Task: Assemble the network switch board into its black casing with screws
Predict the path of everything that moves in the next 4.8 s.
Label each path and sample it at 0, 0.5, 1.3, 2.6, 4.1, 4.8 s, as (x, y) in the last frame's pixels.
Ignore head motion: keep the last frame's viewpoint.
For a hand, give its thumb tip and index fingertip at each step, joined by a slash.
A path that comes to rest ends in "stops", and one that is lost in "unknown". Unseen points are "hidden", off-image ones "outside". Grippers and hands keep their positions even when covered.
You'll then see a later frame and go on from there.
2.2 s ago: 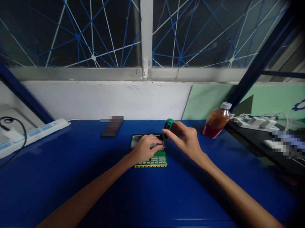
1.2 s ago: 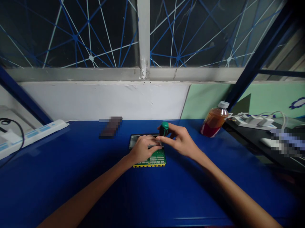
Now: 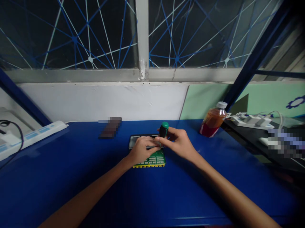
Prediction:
right hand: (158, 139)/(160, 138) (157, 140)/(160, 141) (157, 140)/(156, 136) (156, 141)/(159, 141) (158, 139)/(159, 137) (158, 137)/(158, 130)

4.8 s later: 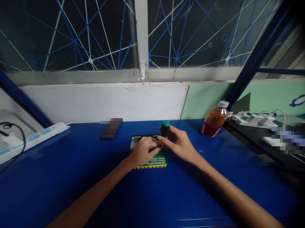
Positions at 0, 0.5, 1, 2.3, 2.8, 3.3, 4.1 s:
green and black screwdriver: (164, 132) (170, 127) (193, 113) (156, 138) (155, 139) (149, 141) (151, 142)
left hand: (162, 148)/(164, 149) (160, 148)/(163, 148) (174, 147)/(173, 148) (150, 158)/(154, 158) (152, 158)/(155, 159) (152, 158)/(152, 159) (152, 158)/(151, 161)
right hand: (160, 137)/(159, 131) (164, 131)/(163, 125) (186, 116)/(187, 115) (150, 147)/(154, 145) (149, 149)/(152, 146) (141, 151)/(149, 149) (146, 153)/(151, 153)

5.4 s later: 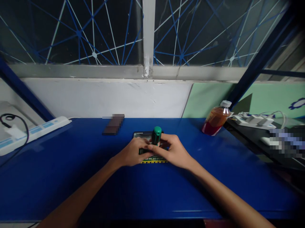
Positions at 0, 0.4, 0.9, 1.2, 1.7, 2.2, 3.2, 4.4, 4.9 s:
green and black screwdriver: (156, 137) (156, 137) (157, 138) (157, 138) (158, 139) (156, 137) (156, 137) (169, 126) (197, 109)
left hand: (155, 153)/(156, 154) (156, 154)/(156, 154) (155, 154)/(156, 154) (156, 155)/(155, 154) (156, 155)/(154, 154) (156, 154)/(155, 155) (155, 154)/(155, 154) (156, 149)/(156, 150) (168, 140)/(170, 141)
right hand: (150, 147)/(153, 148) (149, 147)/(152, 147) (150, 147)/(153, 148) (150, 147)/(152, 146) (150, 148)/(151, 144) (150, 147)/(154, 148) (150, 146)/(154, 147) (163, 131)/(163, 132) (189, 112)/(188, 117)

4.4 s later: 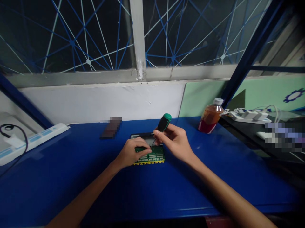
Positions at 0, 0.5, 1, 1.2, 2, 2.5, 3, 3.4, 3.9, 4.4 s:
green and black screwdriver: (162, 127) (188, 109) (190, 109) (178, 114) (138, 129) (136, 129) (134, 130) (140, 131) (138, 130) (137, 131)
left hand: (152, 150)/(151, 151) (163, 140)/(166, 141) (164, 138)/(168, 138) (149, 141)/(153, 140) (138, 146)/(141, 146) stops
right hand: (156, 132)/(156, 133) (181, 111)/(181, 116) (183, 111)/(183, 116) (173, 117)/(176, 124) (134, 135)/(142, 139) (132, 137)/(140, 140) (132, 139)/(136, 139) (132, 139)/(136, 137) (132, 139)/(139, 140) (133, 140)/(139, 140)

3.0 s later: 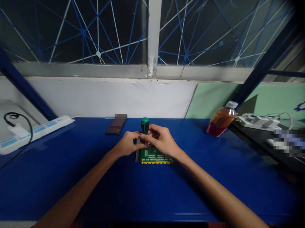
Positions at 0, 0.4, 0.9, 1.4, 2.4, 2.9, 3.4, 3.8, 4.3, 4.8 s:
green and black screwdriver: (145, 128) (150, 129) (148, 129) (147, 129) (149, 129) (150, 129) (148, 130) (150, 129) (153, 126) (155, 124)
right hand: (143, 137)/(146, 137) (143, 137)/(146, 135) (143, 137)/(149, 138) (143, 138)/(149, 139) (144, 136)/(147, 138) (145, 136)/(148, 138) (144, 136)/(148, 139) (145, 135)/(148, 138) (148, 131)/(151, 136) (148, 129)/(152, 135)

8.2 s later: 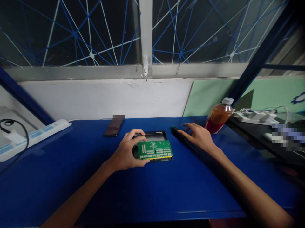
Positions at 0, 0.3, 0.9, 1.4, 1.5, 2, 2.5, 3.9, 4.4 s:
green circuit board with yellow ports: (154, 150) (151, 145) (150, 141) (152, 135) stops
left hand: (147, 159)/(148, 142) (145, 155)/(144, 138) (143, 150)/(142, 134) (141, 141)/(140, 125) (141, 141)/(140, 125) (143, 145)/(142, 128) (139, 138)/(141, 136) (141, 139)/(140, 145) (140, 136)/(140, 129)
right hand: (180, 130)/(183, 127) (164, 142)/(167, 131) (163, 150)/(164, 131) (167, 145)/(169, 126) (167, 145)/(169, 126) (167, 143)/(167, 125) (166, 136)/(165, 133) (169, 132)/(171, 142) (170, 131)/(167, 126)

